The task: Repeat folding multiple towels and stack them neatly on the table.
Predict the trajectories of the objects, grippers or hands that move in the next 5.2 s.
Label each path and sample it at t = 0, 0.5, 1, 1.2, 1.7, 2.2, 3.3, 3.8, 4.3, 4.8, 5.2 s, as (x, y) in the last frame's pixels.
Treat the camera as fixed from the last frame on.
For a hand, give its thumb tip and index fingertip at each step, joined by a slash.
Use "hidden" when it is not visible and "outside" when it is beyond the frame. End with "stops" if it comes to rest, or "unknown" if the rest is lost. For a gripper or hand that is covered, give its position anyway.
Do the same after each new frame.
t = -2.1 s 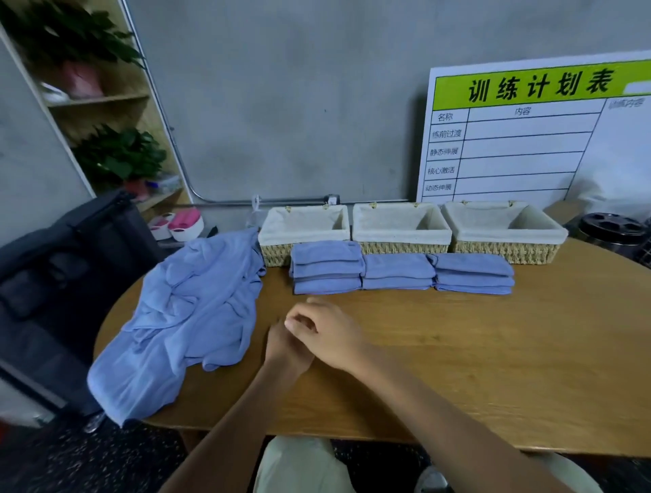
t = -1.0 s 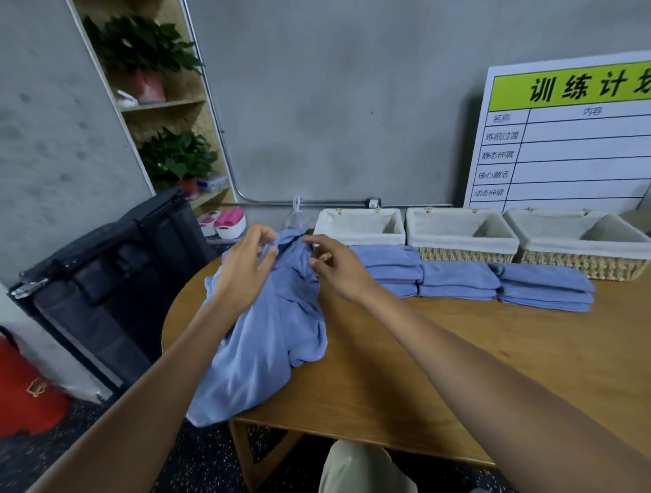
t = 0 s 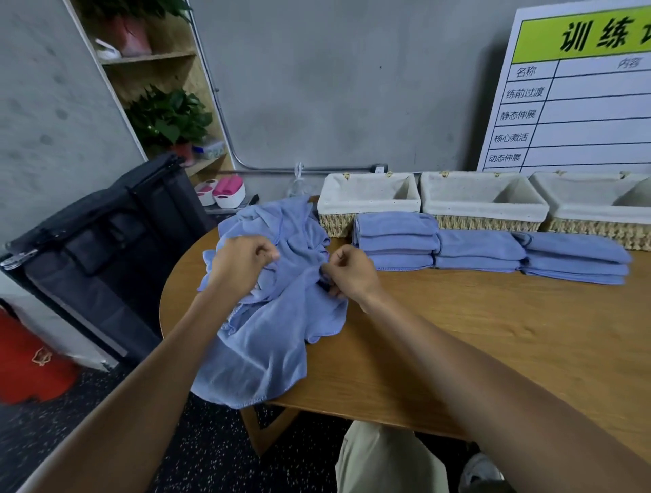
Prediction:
blue towel: (290, 290) (354, 270) (555, 256) (569, 257) (565, 231) (573, 279) (574, 327) (521, 368) (525, 372) (510, 367) (516, 367)
left hand: (267, 252)/(272, 261) (410, 184)/(414, 182) (540, 189)/(520, 200) (571, 168)/(553, 173) (481, 184)/(445, 183) (456, 174)/(402, 178) (423, 200)/(414, 197) (413, 289)/(407, 284) stops
right hand: (326, 265)/(336, 268) (405, 203)/(404, 214) (574, 187)/(563, 197) (571, 169)/(566, 176) (590, 159)/(610, 176) outside (624, 203)/outside (581, 268)/(619, 284) (598, 303)/(590, 298) (598, 297)/(596, 291) (599, 299)/(594, 291)

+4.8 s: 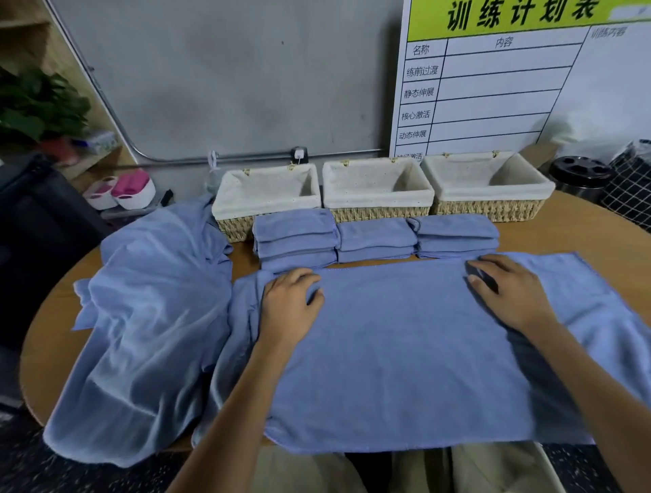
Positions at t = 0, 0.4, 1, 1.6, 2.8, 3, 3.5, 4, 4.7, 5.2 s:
blue towel: (407, 351) (411, 349) (420, 347) (425, 346) (429, 344) (429, 342) (429, 346) (417, 350) (412, 351) (419, 353)
left hand: (317, 288)/(315, 282) (318, 289)/(315, 281) (306, 288)/(304, 278) (316, 300)/(307, 276) (325, 305)/(315, 278) (326, 306)/(316, 279) (341, 297)/(333, 281) (325, 273)/(321, 268) (328, 267)/(328, 265) (330, 270)/(328, 271)
right hand: (474, 273)/(475, 266) (474, 275)/(474, 266) (490, 271)/(490, 263) (479, 270)/(478, 267) (412, 299)/(408, 277) (416, 298)/(410, 276) (476, 296)/(470, 278) (472, 256)/(467, 255) (460, 258)/(459, 258) (466, 271)/(463, 272)

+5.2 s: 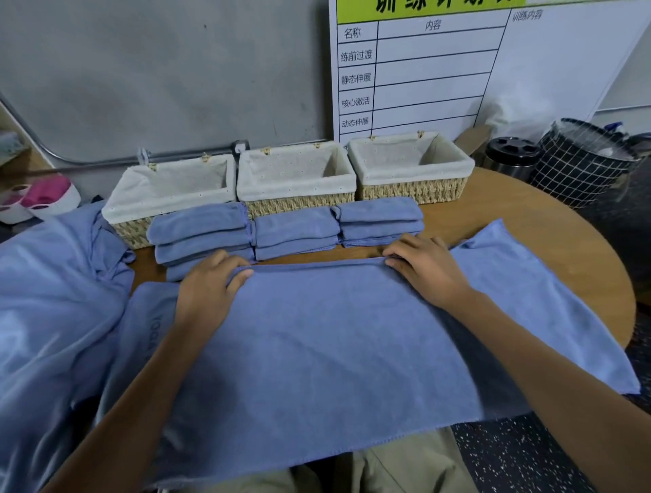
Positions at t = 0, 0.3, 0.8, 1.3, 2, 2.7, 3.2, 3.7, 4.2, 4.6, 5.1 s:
blue towel: (346, 351) (333, 336) (345, 344) (336, 335) (339, 315) (336, 323) (340, 326) (343, 323) (349, 314) (319, 319) (357, 306)
left hand: (245, 270)/(244, 271) (228, 251)/(228, 251) (240, 318)/(241, 318) (232, 354)/(240, 343) (237, 338)/(244, 327) (225, 365)/(234, 352) (226, 392)/(240, 381) (230, 366)/(234, 363) (347, 349)/(342, 307) (470, 281)/(472, 270) (533, 308)/(526, 267)
right hand: (390, 257)/(389, 258) (392, 228)/(391, 228) (398, 296)/(401, 298) (417, 322)/(418, 318) (409, 307)/(406, 299) (436, 328)/(425, 320) (445, 340)/(434, 328) (472, 310)/(477, 311) (492, 312)/(506, 308) (532, 305)/(541, 305) (558, 288)/(563, 288)

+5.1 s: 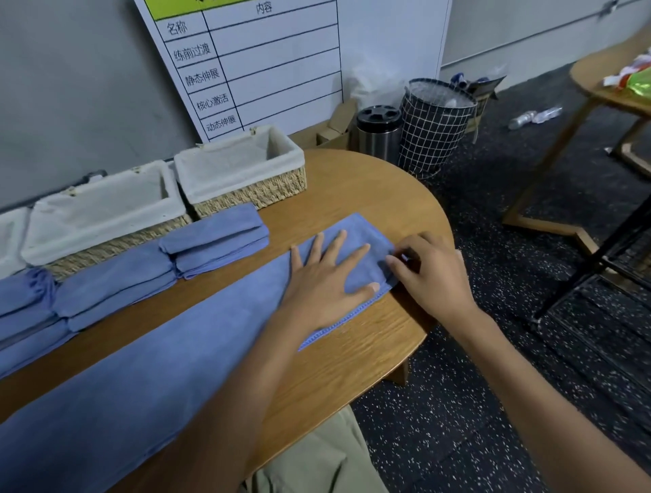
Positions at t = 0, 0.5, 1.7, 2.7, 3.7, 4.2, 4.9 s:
blue towel: (198, 346) (192, 355) (205, 350) (178, 356) (194, 348) (259, 314) (209, 331)
left hand: (374, 284)/(365, 244) (355, 272)/(356, 261) (153, 384)/(130, 347) outside outside (129, 366)/(121, 332) (180, 322)/(170, 329)
right hand: (389, 258)/(395, 256) (394, 266)/(393, 261) (208, 337)/(216, 294) outside/(9, 415) outside (188, 348)/(196, 328) (332, 272)/(334, 263)

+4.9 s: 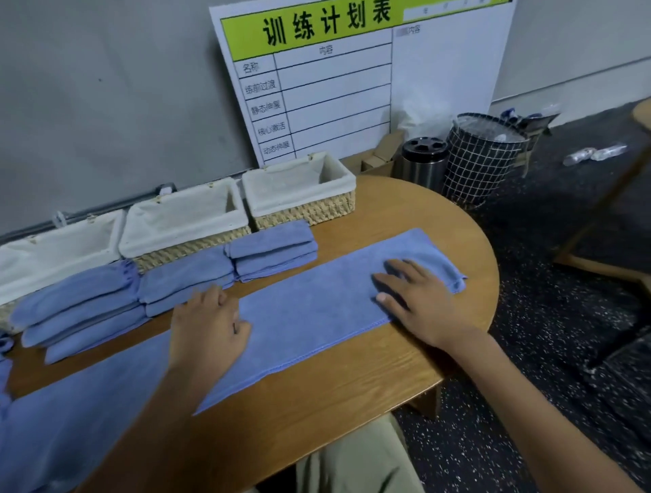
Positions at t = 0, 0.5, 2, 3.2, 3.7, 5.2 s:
blue towel: (259, 330) (261, 318) (146, 376) (211, 355) (218, 354) (148, 383)
left hand: (234, 320)/(226, 325) (413, 243)/(405, 241) outside/(50, 331) (200, 360)/(198, 319) (308, 326)/(319, 319) (63, 432)/(73, 429)
right hand: (375, 289)/(376, 281) (438, 266)/(447, 259) (20, 407)/(54, 402) (259, 335)/(263, 299) (300, 280)/(308, 289) (107, 346)/(79, 336)

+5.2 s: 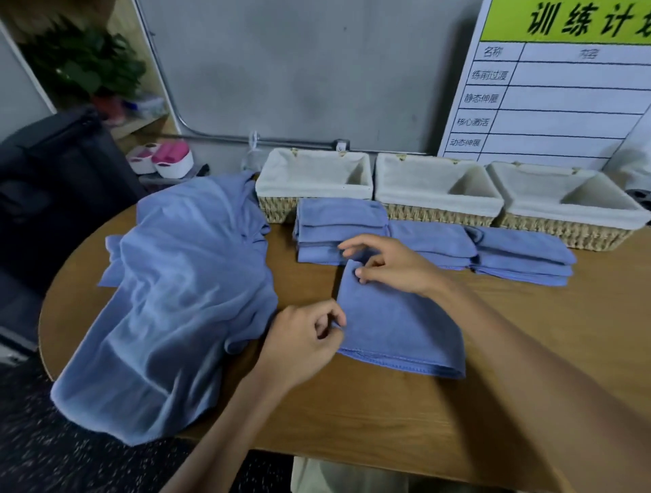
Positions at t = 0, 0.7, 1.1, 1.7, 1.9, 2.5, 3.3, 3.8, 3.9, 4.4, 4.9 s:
blue towel: (399, 325) (490, 331) (503, 342) (474, 326) (474, 327) (468, 337) (448, 203) (435, 226) (432, 226) (440, 218) (439, 224)
left hand: (333, 329)/(339, 331) (499, 373)/(481, 351) (473, 375)/(465, 361) (457, 284)/(443, 279) (456, 284)/(433, 272) (462, 319)/(431, 265) (438, 189)/(425, 181) (422, 208)/(411, 206) (415, 206)/(409, 210) (407, 195)/(411, 199) (218, 272)/(221, 276)
right hand: (359, 273)/(342, 253) (518, 334)/(500, 321) (520, 412)/(508, 361) (508, 301)/(507, 307) (498, 300)/(491, 301) (480, 349)/(492, 363) (464, 187)/(491, 189) (449, 215)/(467, 209) (449, 213)/(457, 214) (470, 197)/(478, 226) (283, 266)/(284, 278)

